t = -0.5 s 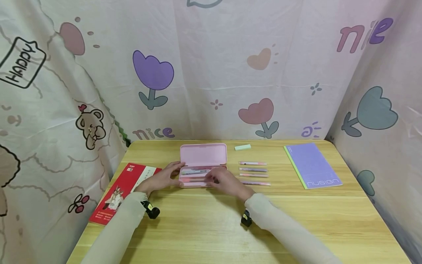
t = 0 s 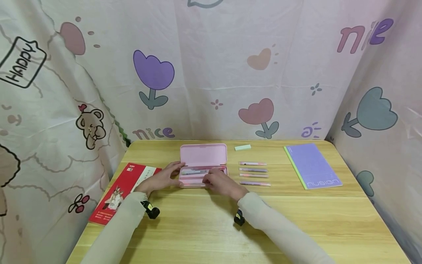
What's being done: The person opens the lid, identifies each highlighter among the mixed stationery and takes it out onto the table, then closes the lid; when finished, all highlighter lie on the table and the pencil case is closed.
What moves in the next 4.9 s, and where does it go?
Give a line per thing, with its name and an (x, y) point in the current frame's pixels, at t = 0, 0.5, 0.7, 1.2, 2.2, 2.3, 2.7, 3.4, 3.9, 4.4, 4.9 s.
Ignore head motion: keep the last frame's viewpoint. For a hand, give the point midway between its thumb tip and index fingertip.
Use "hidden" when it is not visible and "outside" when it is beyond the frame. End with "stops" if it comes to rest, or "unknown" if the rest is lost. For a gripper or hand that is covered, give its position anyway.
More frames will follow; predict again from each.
orange-pink highlighter: (195, 180) (196, 181) (201, 178) (243, 179) (255, 192) stops
right hand: (199, 186) (200, 182) (207, 177) (247, 181) (262, 196) (262, 196) (261, 194) (261, 194) (261, 193) (240, 176) (209, 172)

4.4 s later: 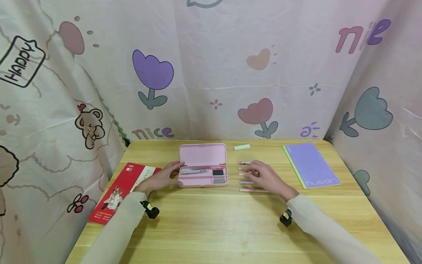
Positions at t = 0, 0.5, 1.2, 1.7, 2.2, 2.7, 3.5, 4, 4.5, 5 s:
white and pale green highlighter: (196, 172) (196, 172) (197, 172) (199, 173) (209, 169) (240, 179) (255, 198) stops
right hand: (240, 175) (208, 172) (201, 176) (200, 175) (214, 171) (243, 182) (263, 202) stops

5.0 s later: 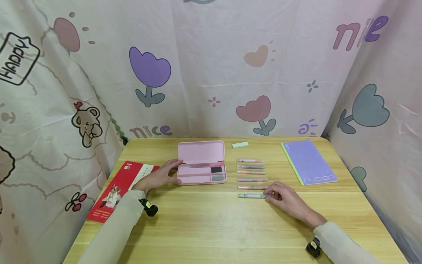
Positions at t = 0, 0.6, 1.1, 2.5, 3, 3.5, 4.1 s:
pink pencil case: (202, 163) (202, 163) (202, 163) (201, 165) (201, 171) stops
right hand: (261, 199) (262, 199) (253, 176) (217, 154) (214, 166) (211, 172) (211, 173)

